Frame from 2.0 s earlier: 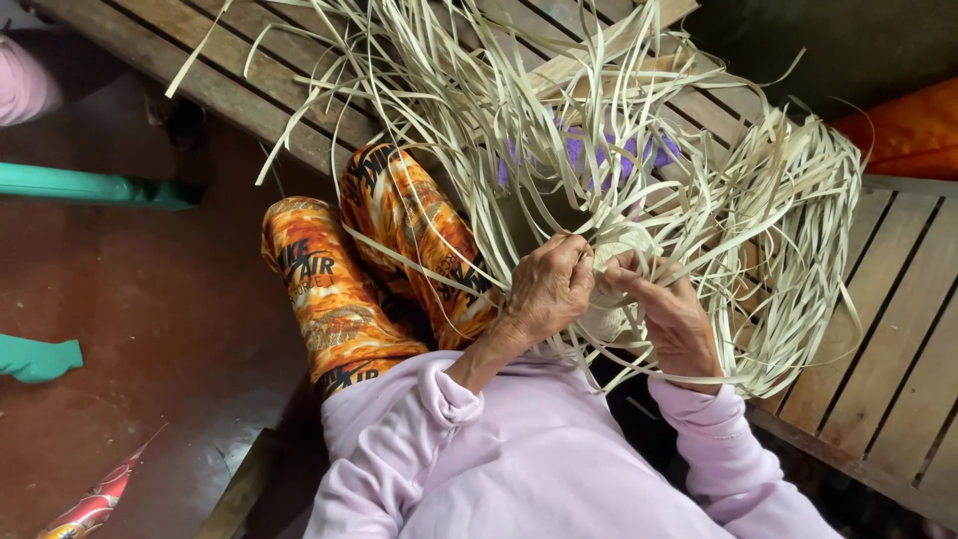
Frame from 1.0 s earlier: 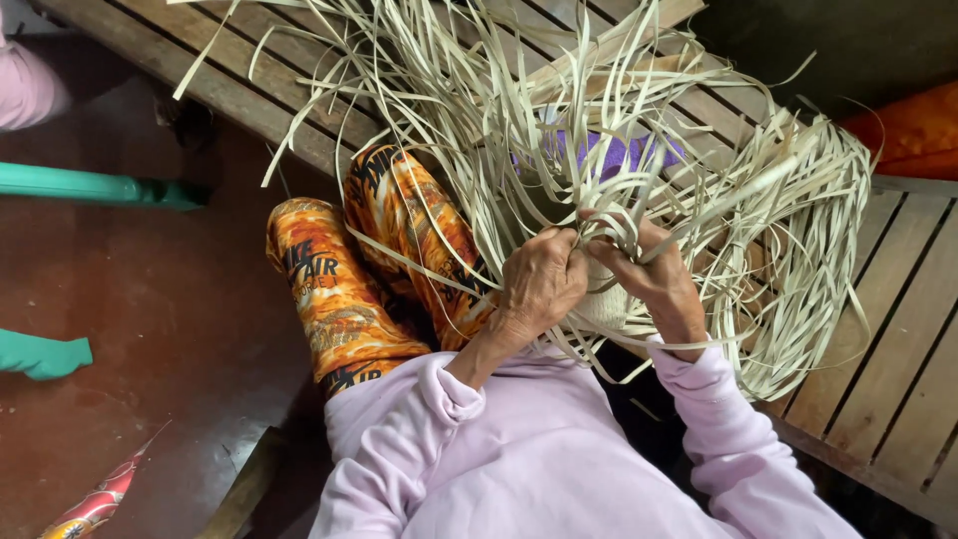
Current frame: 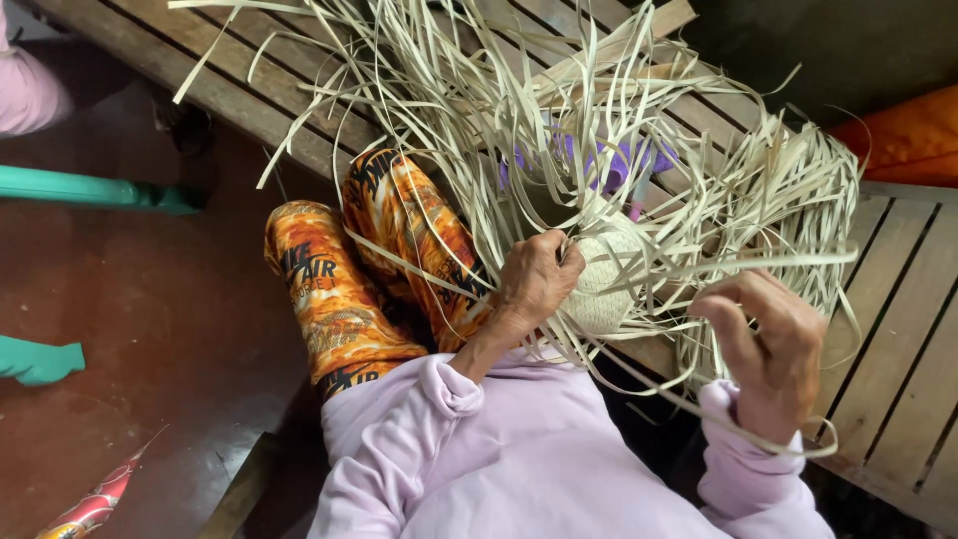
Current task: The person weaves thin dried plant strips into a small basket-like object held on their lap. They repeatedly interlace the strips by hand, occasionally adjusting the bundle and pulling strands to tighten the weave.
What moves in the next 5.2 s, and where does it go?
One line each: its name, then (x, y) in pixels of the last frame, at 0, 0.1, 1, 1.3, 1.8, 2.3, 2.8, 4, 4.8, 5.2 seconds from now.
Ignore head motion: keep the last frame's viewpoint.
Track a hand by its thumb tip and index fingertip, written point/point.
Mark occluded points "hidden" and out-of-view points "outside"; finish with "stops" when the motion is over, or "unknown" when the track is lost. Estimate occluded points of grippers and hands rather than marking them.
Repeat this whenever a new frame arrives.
partly woven straw basket with long loose strips: (596, 266) (598, 267) (592, 264) (592, 262) (592, 257) (598, 253) (603, 248) (634, 215) (589, 219) (586, 212)
left hand: (574, 247)/(566, 264) (576, 248)/(567, 264) (581, 247)/(578, 259) (575, 253)/(572, 260) (583, 236)/(584, 253) (578, 229)/(574, 244) (646, 284)/(631, 254) (610, 251)/(609, 251) (531, 233)/(532, 240) (535, 234)/(541, 238)
right hand: (704, 300)/(685, 312) (665, 317)/(648, 321) (590, 258)/(582, 239) (574, 252)/(580, 241) (581, 254)/(594, 252) (764, 341)/(785, 329) (689, 248)/(683, 246) (592, 270)/(592, 286) (624, 242)/(625, 226) (541, 245)/(536, 233)

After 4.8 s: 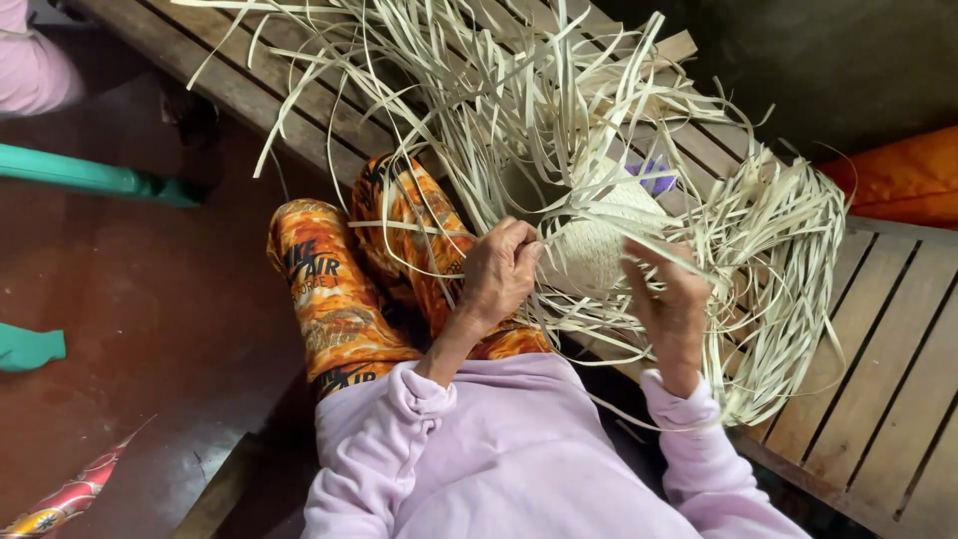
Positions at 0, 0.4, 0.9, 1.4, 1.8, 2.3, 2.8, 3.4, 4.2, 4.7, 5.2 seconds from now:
left hand: (537, 243)/(538, 250) (542, 244)/(548, 248) (545, 238)/(548, 241) (549, 242)/(553, 248) (555, 258)/(554, 260) (553, 260)/(550, 263) (554, 247)/(556, 250) (566, 257)/(563, 261) (557, 253)/(564, 251) (559, 247)/(562, 242) (569, 253)/(565, 251)
right hand: (626, 257)/(629, 241) (547, 255)/(544, 242) (548, 264)/(546, 262) (562, 282)/(566, 283) (564, 271)/(557, 278) (556, 257)/(560, 233) (563, 280)/(566, 280) (567, 281)/(568, 284) (570, 246)/(567, 232) (594, 290)/(591, 298) (589, 250)/(580, 264)

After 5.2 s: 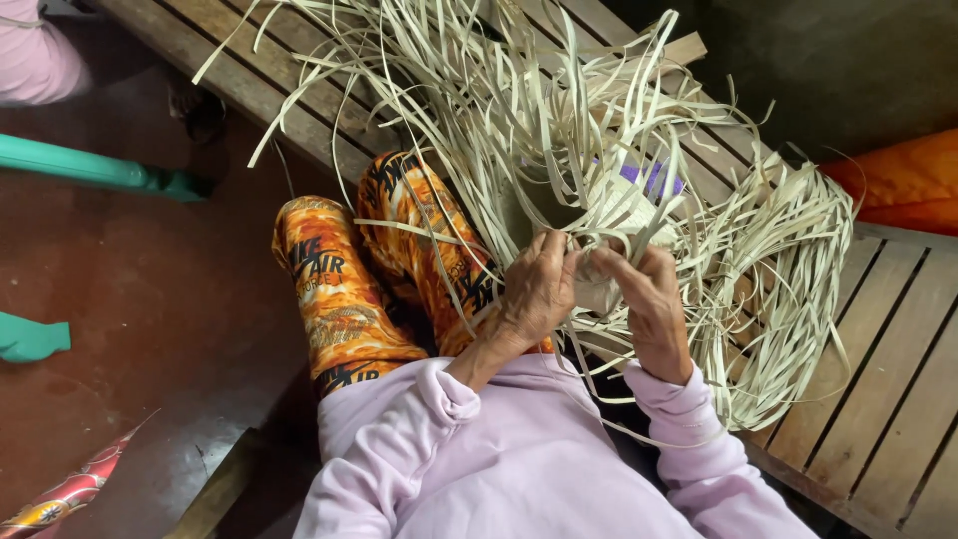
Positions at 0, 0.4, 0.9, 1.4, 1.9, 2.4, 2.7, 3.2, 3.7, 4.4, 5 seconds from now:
left hand: (575, 254)/(571, 253) (569, 260)/(564, 261) (575, 252)/(571, 254) (575, 241)/(570, 255) (577, 258)/(574, 262) (576, 248)/(571, 258) (572, 244)/(570, 256) (596, 264)/(575, 266) (567, 242)/(573, 239) (556, 239)/(558, 258) (446, 200)/(410, 181)
right hand: (596, 252)/(586, 266) (611, 242)/(613, 251) (596, 284)/(608, 260) (583, 326)/(589, 312) (661, 248)/(692, 238) (599, 251)/(603, 246) (574, 246)/(580, 254) (538, 326)/(546, 326) (926, 461)/(888, 436) outside (602, 232)/(604, 241)

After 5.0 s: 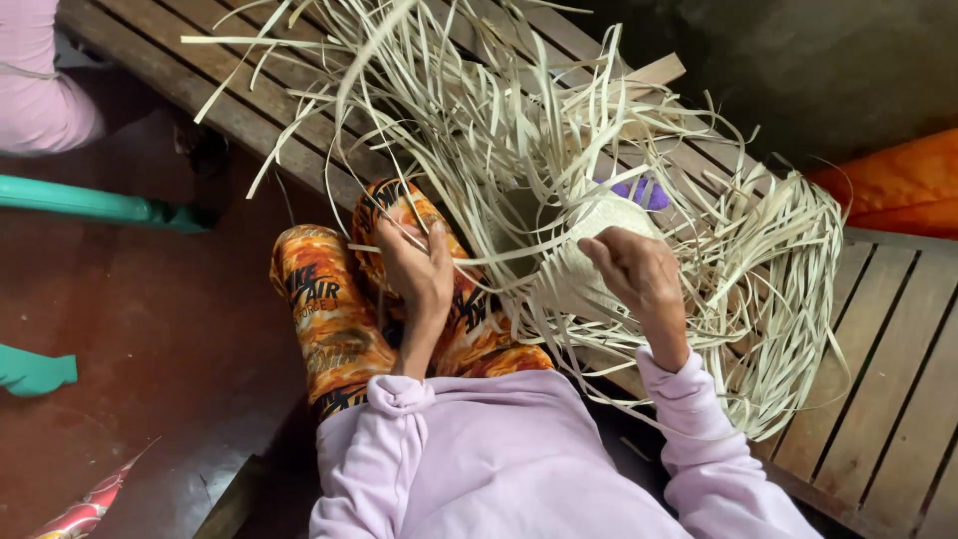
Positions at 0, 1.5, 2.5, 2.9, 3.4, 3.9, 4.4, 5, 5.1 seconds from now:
left hand: (433, 224)/(397, 207) (540, 275)/(530, 282) (529, 281)/(537, 279) (540, 274)/(537, 282) (539, 275)/(538, 284) (548, 280)/(546, 288) (539, 282)/(541, 283) (546, 273)/(543, 278) (548, 271)/(546, 277)
right hand: (586, 248)/(590, 257) (589, 296)/(581, 301) (541, 288)/(539, 287) (542, 315)/(541, 314) (550, 313)/(564, 315) (560, 273)/(551, 283) (550, 271)/(555, 261) (572, 309)/(576, 315) (590, 303)/(593, 310)

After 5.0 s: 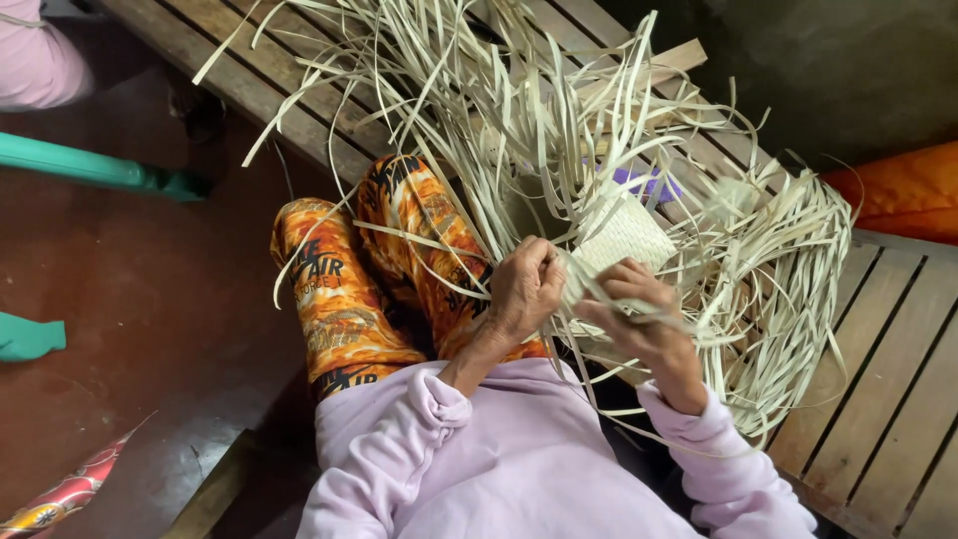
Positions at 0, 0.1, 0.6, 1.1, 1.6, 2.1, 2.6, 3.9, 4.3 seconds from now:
left hand: (557, 260)/(553, 265) (558, 258)/(556, 264) (567, 264)/(566, 268) (558, 267)/(559, 271) (561, 258)/(565, 261) (567, 258)/(569, 260) (578, 257)/(572, 261) (576, 253)/(574, 268) (575, 252)/(572, 259)
right hand: (582, 298)/(585, 304) (600, 293)/(601, 300) (589, 260)/(581, 261) (573, 261)/(574, 241) (585, 272)/(584, 269) (598, 295)/(604, 301) (604, 267)/(593, 263) (585, 272)/(598, 271) (612, 313)/(624, 313)

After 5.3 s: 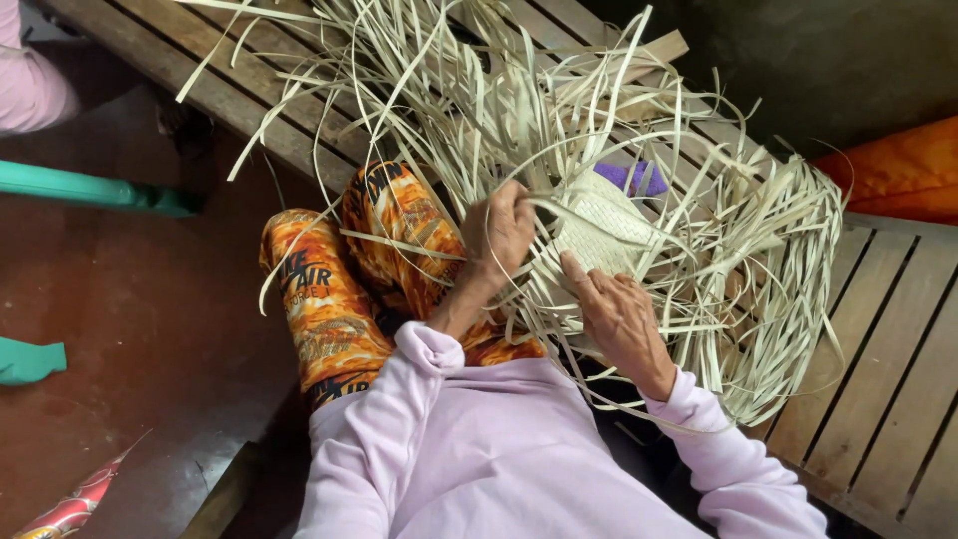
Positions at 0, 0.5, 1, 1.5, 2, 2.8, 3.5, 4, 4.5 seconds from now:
left hand: (526, 199)/(529, 205) (420, 114)/(421, 119) (543, 199)/(519, 186) (555, 267)/(536, 276) (439, 275)/(432, 291) (269, 255)/(250, 251) (525, 250)/(523, 259) (523, 264)/(520, 268) (525, 265)/(522, 271)
right hand: (591, 299)/(565, 253) (585, 307)/(564, 267) (585, 305)/(557, 264) (583, 291)/(561, 252) (577, 287)/(558, 253) (574, 274)/(563, 242) (565, 282)/(557, 248) (653, 269)/(665, 263) (579, 254)/(577, 229)

